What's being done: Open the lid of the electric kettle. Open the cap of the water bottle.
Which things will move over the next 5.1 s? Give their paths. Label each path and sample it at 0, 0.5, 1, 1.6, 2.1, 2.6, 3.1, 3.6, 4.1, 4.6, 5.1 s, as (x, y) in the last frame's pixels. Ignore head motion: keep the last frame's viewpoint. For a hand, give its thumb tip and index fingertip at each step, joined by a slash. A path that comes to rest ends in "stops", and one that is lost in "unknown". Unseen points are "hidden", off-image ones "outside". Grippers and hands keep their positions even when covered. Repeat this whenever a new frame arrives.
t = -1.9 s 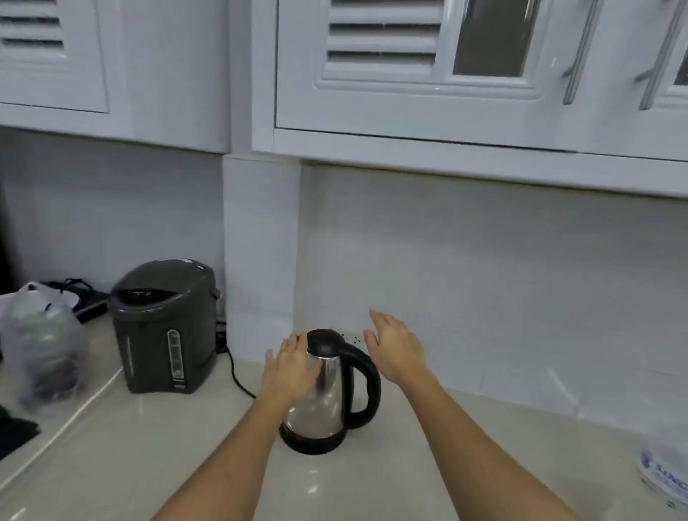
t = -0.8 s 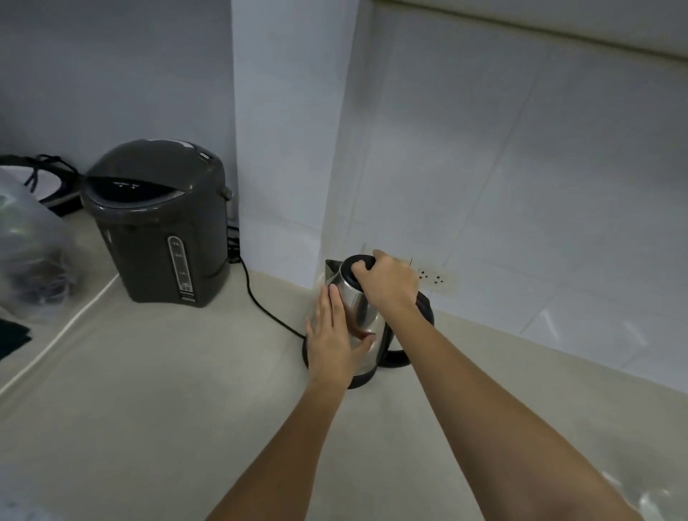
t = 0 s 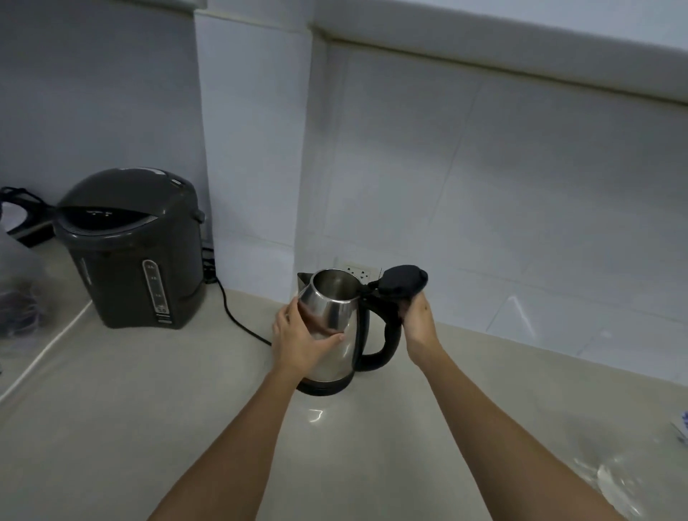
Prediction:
stainless steel electric kettle: (338, 331) (334, 331) (339, 321) (468, 352) (514, 393) (513, 398) (515, 404) stops
clear plastic water bottle: (650, 467) (650, 467) (650, 467) (650, 467) (650, 467) (650, 467) (650, 467) outside outside outside outside
white bottle cap: hidden hidden hidden outside outside outside outside outside outside (613, 359) (483, 362)
left hand: (345, 336)/(294, 297) (342, 349)/(301, 306) (349, 337)/(309, 295) (478, 368)/(434, 326) (527, 413)/(476, 373) (526, 418)/(470, 372) (586, 451)/(572, 431) outside/(667, 413) outside/(669, 432) (584, 500)/(518, 393) (471, 457)/(414, 399)
right hand: (409, 286)/(385, 283) (377, 326)/(386, 317) (391, 316)/(396, 311) (533, 347)/(536, 339) (572, 391)/(574, 380) (570, 399)/(571, 389) outside outside outside (580, 349)/(591, 354) (455, 342)/(476, 348)

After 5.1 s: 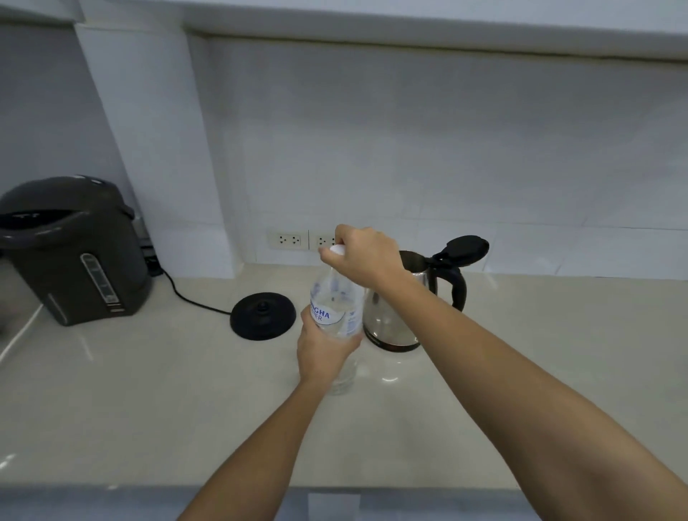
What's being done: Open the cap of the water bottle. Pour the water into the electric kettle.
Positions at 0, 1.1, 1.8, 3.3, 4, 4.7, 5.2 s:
clear plastic water bottle: (337, 322) (339, 319) (334, 313) (324, 265) (321, 262) stops
white bottle cap: (338, 250) (370, 232) (447, 393) stops
left hand: (364, 333)/(322, 307) (364, 336)/(322, 305) (361, 329)/(313, 303) (320, 281)/(324, 240) (317, 274)/(327, 230) stops
right hand: (324, 246)/(345, 249) (372, 238)/(360, 228) (448, 390)/(444, 387) (453, 277)/(451, 256) stops

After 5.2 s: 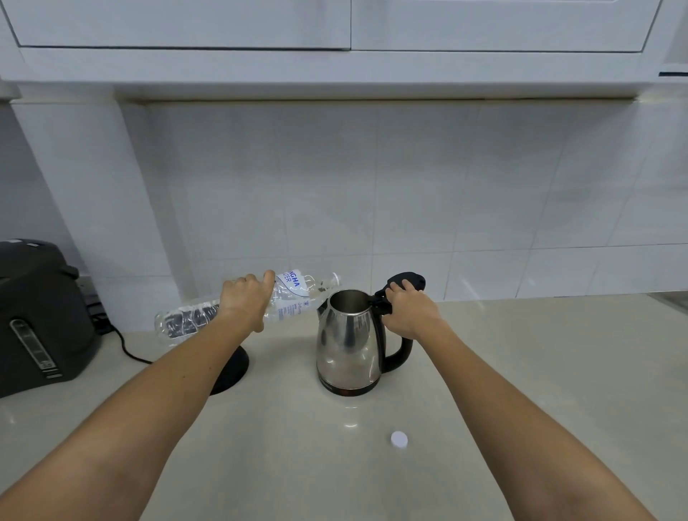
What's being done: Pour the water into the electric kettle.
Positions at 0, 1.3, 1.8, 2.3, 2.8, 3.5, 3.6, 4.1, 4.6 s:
clear plastic water bottle: (253, 305) (252, 300) (251, 299) (249, 295) stops
left hand: (253, 320)/(261, 277) (252, 314)/(262, 272) (251, 315)/(261, 272) (249, 309)/(259, 266) stops

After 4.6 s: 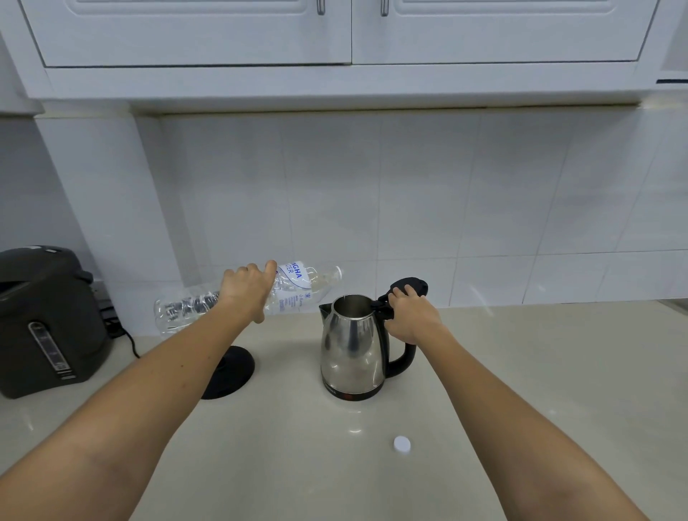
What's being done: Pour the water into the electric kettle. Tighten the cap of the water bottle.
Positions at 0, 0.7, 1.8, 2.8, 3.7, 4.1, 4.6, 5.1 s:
clear plastic water bottle: (252, 298) (272, 329) (303, 379) (303, 379) (347, 374) (444, 335) (489, 335) (475, 329)
white bottle cap: (402, 444) (402, 444) (359, 367) (297, 308) (363, 293) (457, 264) (497, 276) (501, 277)
left hand: (254, 311)/(263, 267) (291, 336)/(264, 300) (335, 403)/(291, 362) (331, 411)/(293, 364) (379, 400)/(339, 342) (455, 363)/(430, 336) (485, 364)/(465, 341) (415, 343)/(406, 328)
right hand: (390, 319)/(393, 297) (391, 335)/(381, 312) (361, 369)/(356, 367) (279, 307)/(315, 303) (348, 297)/(364, 300) (441, 265)/(455, 269) (482, 276)/(497, 280) (469, 301)/(484, 277)

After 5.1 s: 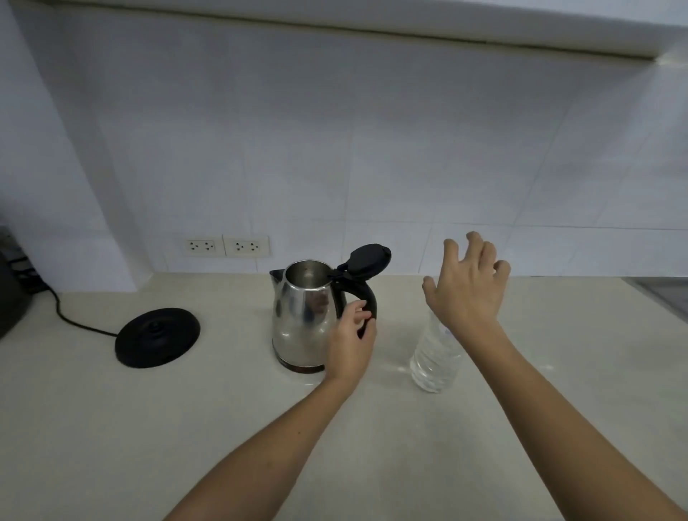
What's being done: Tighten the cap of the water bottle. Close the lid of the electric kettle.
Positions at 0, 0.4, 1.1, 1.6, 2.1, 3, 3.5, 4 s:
stainless steel electric kettle: (307, 316) (307, 314) (304, 317) (308, 317) (305, 314) (197, 278) (133, 298) (143, 299)
left hand: (372, 320)/(365, 303) (301, 321)/(271, 289) (301, 324)/(271, 287) (301, 326)/(272, 286) (302, 328)/(269, 288) (192, 293)/(177, 273) (133, 307)/(109, 284) (143, 306)/(116, 286)
right hand: (436, 279)/(455, 253) (360, 262)/(377, 259) (288, 280)/(295, 258) (309, 272)/(312, 268) (318, 256)/(336, 247) (229, 255)/(244, 251) (162, 272)/(179, 269) (171, 269)/(188, 266)

